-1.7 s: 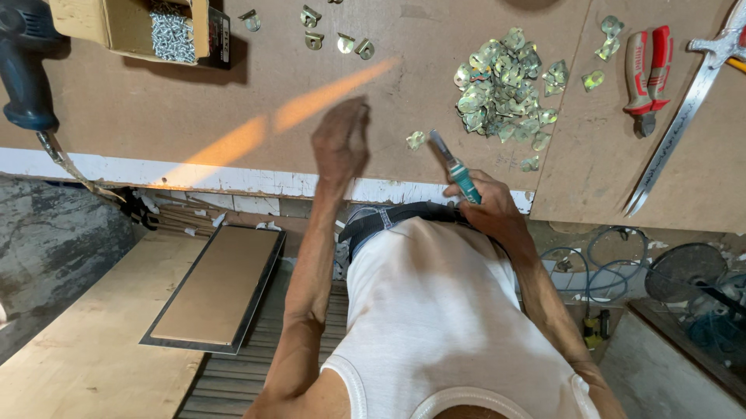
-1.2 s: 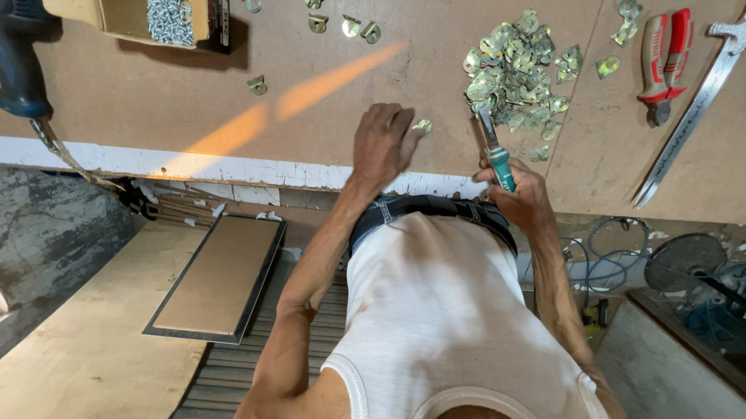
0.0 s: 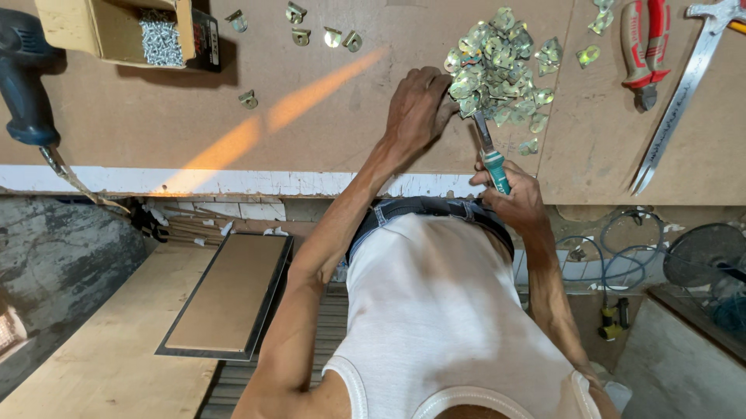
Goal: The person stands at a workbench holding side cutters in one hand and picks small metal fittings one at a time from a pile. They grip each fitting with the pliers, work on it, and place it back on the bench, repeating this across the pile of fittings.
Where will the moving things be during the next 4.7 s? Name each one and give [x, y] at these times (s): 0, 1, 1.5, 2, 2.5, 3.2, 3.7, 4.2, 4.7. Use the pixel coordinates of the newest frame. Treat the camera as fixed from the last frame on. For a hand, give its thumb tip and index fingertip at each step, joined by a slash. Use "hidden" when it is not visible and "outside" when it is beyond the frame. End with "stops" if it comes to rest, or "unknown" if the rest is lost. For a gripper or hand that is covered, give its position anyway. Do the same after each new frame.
teal-handled pliers: [492, 158] [487, 165] [474, 168] [471, 169] [474, 167] [477, 167] [486, 157] [482, 159] [469, 168]
small brass fitting: hidden [449, 100] [438, 117] [439, 121] [446, 122] hidden hidden [307, 36] [307, 36]
small brass fitting: hidden hidden hidden hidden hidden [425, 101] [425, 101] [430, 113] [435, 125]
left hand: [455, 104]/[450, 78] [441, 101]/[443, 100] [433, 102]/[429, 112] [436, 104]/[432, 114] [442, 115]/[439, 122] [459, 138]/[464, 112] [352, 52]/[338, 22] [426, 101]/[421, 93] [440, 105]/[435, 127]
right hand: [489, 193]/[477, 180] [485, 206]/[471, 191] [481, 207]/[463, 191] [478, 201]/[463, 186] [483, 198]/[465, 191] [482, 195]/[466, 194] [484, 193]/[472, 184] [481, 196]/[469, 186] [479, 202]/[462, 186]

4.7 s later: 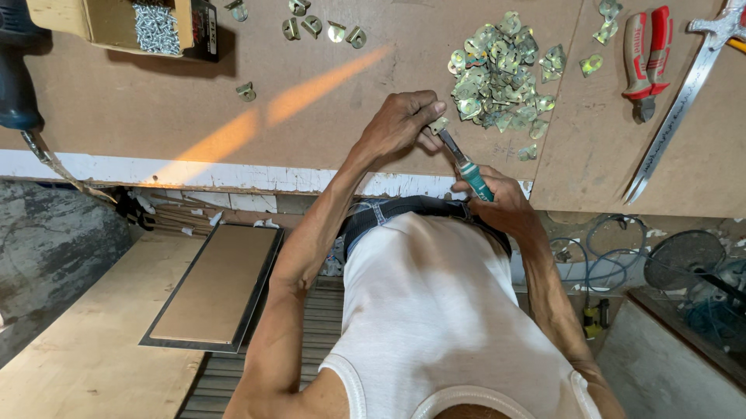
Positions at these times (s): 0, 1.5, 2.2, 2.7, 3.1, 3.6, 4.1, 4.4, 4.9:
teal-handled pliers: [467, 169] [448, 156] [492, 160] [486, 161] [484, 163] [481, 170] [479, 171] stops
small brass fitting: hidden hidden hidden hidden [460, 108] [460, 119] [456, 127] stops
left hand: [443, 105]/[436, 126] [423, 122]/[439, 92] [465, 101]/[467, 79] [449, 100]/[447, 97] [446, 105]/[452, 95] [438, 125]/[449, 115] [435, 126]/[448, 122] [433, 130]/[446, 126] [433, 134]/[446, 129]
right hand: [476, 203]/[459, 186] [460, 190]/[443, 183] [483, 198]/[474, 187] [485, 201]/[471, 182] [484, 208]/[468, 190] [479, 212]/[463, 195] [480, 216]/[464, 201] stops

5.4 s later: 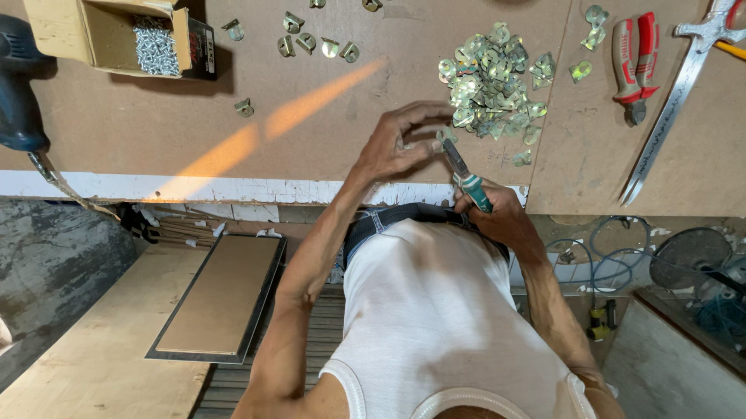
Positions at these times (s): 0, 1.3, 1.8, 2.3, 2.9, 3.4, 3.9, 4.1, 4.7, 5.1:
teal-handled pliers: [467, 179] [457, 177] [473, 175] [501, 166] [480, 175] [477, 175] [471, 179] [458, 178] [494, 170] [489, 170]
small brass fitting: hidden hidden hidden hidden [454, 126] [451, 134] [454, 150] [440, 138] [271, 99] [271, 99]
left hand: [442, 147]/[451, 113] [439, 145]/[441, 125] [406, 83]/[394, 68] [447, 99]/[446, 90] [437, 137]/[444, 124] [431, 140]/[437, 111] [452, 156]/[456, 132] [434, 146]/[439, 126] [468, 93]/[459, 81] [449, 82]/[457, 92]
right hand: [474, 212]/[460, 209] [467, 203]/[453, 200] [479, 213]/[461, 197] [494, 206]/[480, 192] [483, 222]/[465, 202] [483, 209]/[468, 206] [476, 203]/[464, 204] [467, 212]/[454, 203] [490, 207]/[477, 195] [485, 209]/[472, 190]

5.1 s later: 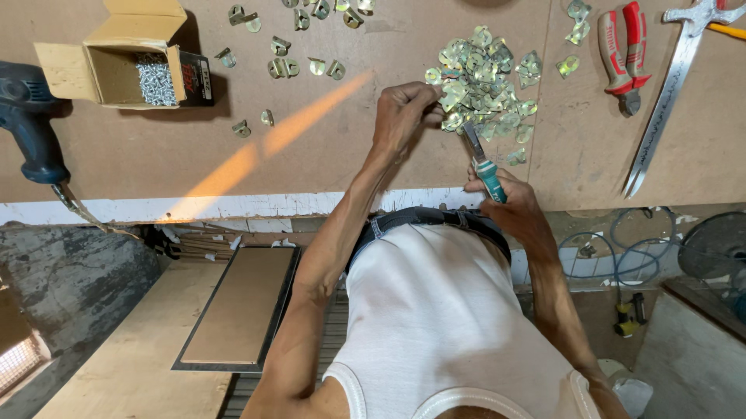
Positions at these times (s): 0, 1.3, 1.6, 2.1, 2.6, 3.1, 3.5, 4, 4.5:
teal-handled pliers: [485, 168] [467, 171] [473, 159] [469, 162] [484, 167] [485, 168] [476, 177] [477, 174] [472, 180]
small brass fitting: [446, 99] [446, 132] [320, 62] hidden hidden hidden hidden hidden hidden
left hand: [437, 85]/[447, 93] [436, 141]/[450, 120] [367, 86]/[340, 52] [354, 58]/[291, 22] [296, 120]/[258, 100] [401, 199]/[398, 164] [406, 170]/[403, 151] [395, 190]/[397, 182] [398, 194]/[403, 185]
right hand: [484, 207]/[470, 189] [476, 198]/[458, 194] [480, 194]/[461, 181] [475, 198]/[458, 187] [480, 205]/[469, 189] [480, 205]/[469, 191] [474, 212]/[464, 198] [474, 209]/[464, 198] [471, 215]/[462, 204]

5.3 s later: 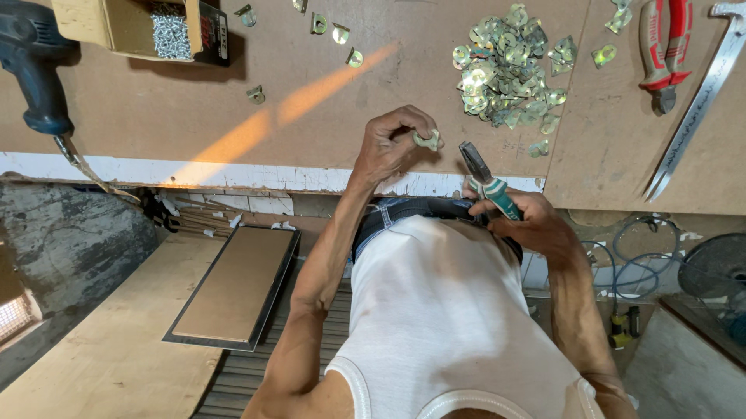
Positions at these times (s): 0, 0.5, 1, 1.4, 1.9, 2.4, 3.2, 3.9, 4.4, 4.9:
teal-handled pliers: [491, 186] [473, 188] [479, 185] [481, 168] [484, 166] [484, 171] [472, 239] [510, 219] [520, 219] [503, 210]
small brass fitting: [427, 140] [431, 147] [444, 135] [445, 113] [459, 116] [458, 120] [457, 155] outside stops
small brass fitting: hidden hidden hidden hidden hidden hidden hidden hidden [483, 96] [471, 140]
left hand: [427, 136]/[426, 136] [435, 129]/[430, 140] [431, 124]/[432, 124] [431, 102]/[431, 112] [448, 104]/[445, 117] [464, 126]/[471, 113] [445, 197]/[451, 174] [479, 126]/[461, 98] [478, 98]/[478, 93] [458, 123]/[456, 138]
right hand: [495, 231]/[476, 214] [484, 224]/[465, 212] [485, 233]/[468, 219] [486, 204]/[471, 185] [484, 193]/[470, 182] [487, 200]/[472, 197] [478, 268]/[458, 264] [499, 274]/[483, 253] [509, 273]/[495, 249] [496, 260]/[477, 232]

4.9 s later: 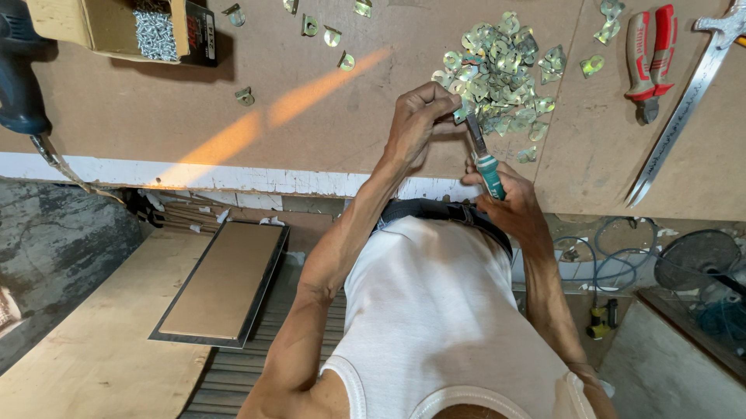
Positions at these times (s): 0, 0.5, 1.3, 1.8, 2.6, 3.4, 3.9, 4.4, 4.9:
teal-handled pliers: [485, 163] [484, 165] [461, 171] [489, 153] [471, 161] [478, 162] [461, 161] [488, 156] [498, 169]
small brass fitting: [462, 112] [469, 114] [386, 73] [333, 46] stops
small brass fitting: hidden hidden [436, 72] [436, 72] [443, 108] [454, 114] [436, 118] [233, 122] [233, 122]
left hand: [453, 98]/[452, 109] [463, 111]/[464, 115] [426, 116]/[433, 97] [439, 81]/[432, 54] [439, 99]/[445, 94] [460, 128]/[461, 106] [432, 123]/[441, 102] [331, 91]/[321, 77] [451, 81]/[452, 71]
right hand: [481, 201]/[467, 180] [483, 190]/[470, 186] [472, 209]/[456, 195] [486, 193]/[474, 177] [473, 201]/[457, 180] [479, 186]/[462, 186] [470, 196]/[454, 189] [486, 197]/[473, 180] [492, 208]/[481, 194]

